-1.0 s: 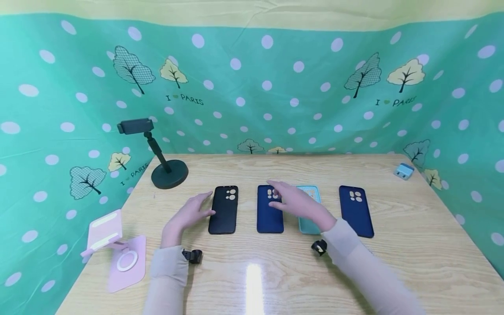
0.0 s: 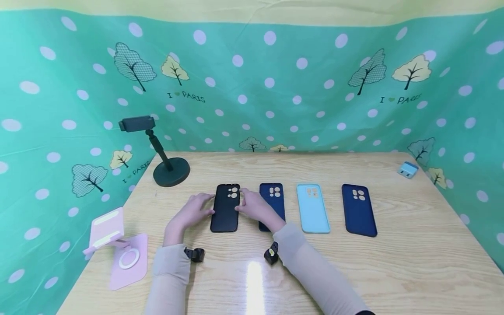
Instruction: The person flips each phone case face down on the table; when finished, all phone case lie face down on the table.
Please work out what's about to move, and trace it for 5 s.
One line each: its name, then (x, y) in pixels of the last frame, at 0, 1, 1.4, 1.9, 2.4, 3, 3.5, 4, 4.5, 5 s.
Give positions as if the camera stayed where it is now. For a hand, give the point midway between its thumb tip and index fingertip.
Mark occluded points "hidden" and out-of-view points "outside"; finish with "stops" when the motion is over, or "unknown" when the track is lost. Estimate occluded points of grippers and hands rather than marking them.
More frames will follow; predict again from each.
left hand: (210, 203) (210, 205) (210, 203) (213, 197) (218, 196) (221, 196) (226, 196) (229, 197) (223, 206) (219, 208)
right hand: (234, 199) (234, 204) (235, 204) (233, 205) (228, 208) (225, 207) (232, 199) (231, 195) (235, 197) (239, 201)

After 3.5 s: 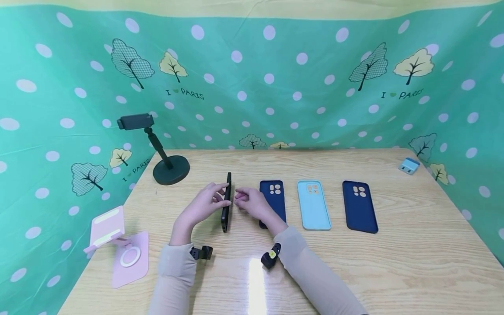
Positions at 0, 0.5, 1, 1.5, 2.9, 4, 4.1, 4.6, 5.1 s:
left hand: (226, 194) (229, 195) (223, 204) (219, 206) (235, 199) (257, 205) (258, 204) (257, 200) (258, 198)
right hand: (232, 197) (231, 193) (235, 195) (239, 199) (263, 193) (281, 200) stops

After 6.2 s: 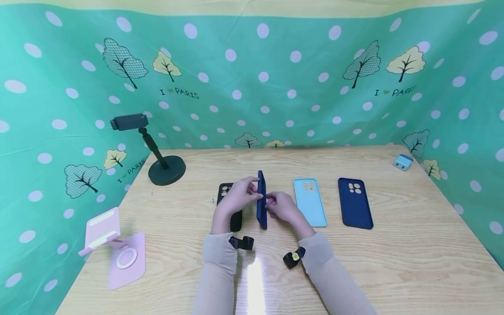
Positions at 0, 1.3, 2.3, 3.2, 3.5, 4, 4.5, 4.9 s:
left hand: (258, 188) (263, 191) (258, 200) (255, 200) (256, 197) (271, 193) (291, 196) (291, 196)
right hand: (264, 202) (268, 189) (277, 193) (279, 198) (282, 195) (304, 184) (318, 191) (318, 195)

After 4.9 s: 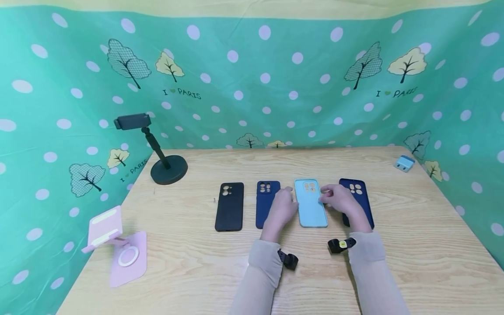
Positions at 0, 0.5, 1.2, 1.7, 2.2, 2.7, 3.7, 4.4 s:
light blue phone case: (310, 203) (311, 203) (311, 202) (313, 200) (312, 198) (313, 197) (319, 197) (320, 196)
left hand: (292, 196) (296, 207) (297, 204) (301, 195) (305, 191) (309, 191) (316, 196) (317, 202)

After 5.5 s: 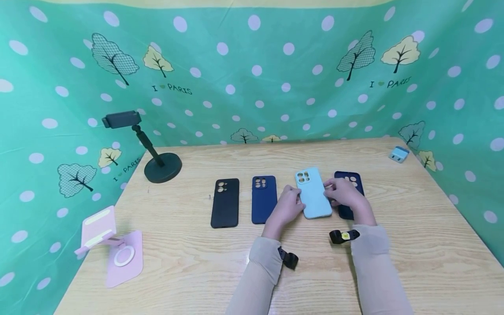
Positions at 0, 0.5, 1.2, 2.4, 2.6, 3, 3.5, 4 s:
left hand: (301, 197) (300, 196) (305, 193) (336, 206) (337, 205) (340, 201) (338, 196) (342, 190)
right hand: (323, 191) (321, 195) (335, 187) (365, 195) (365, 194) (366, 194) (364, 193) (361, 193)

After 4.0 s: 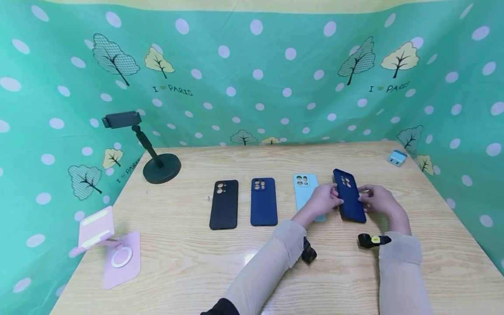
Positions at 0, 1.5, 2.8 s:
left hand: (340, 193) (351, 188) (349, 201)

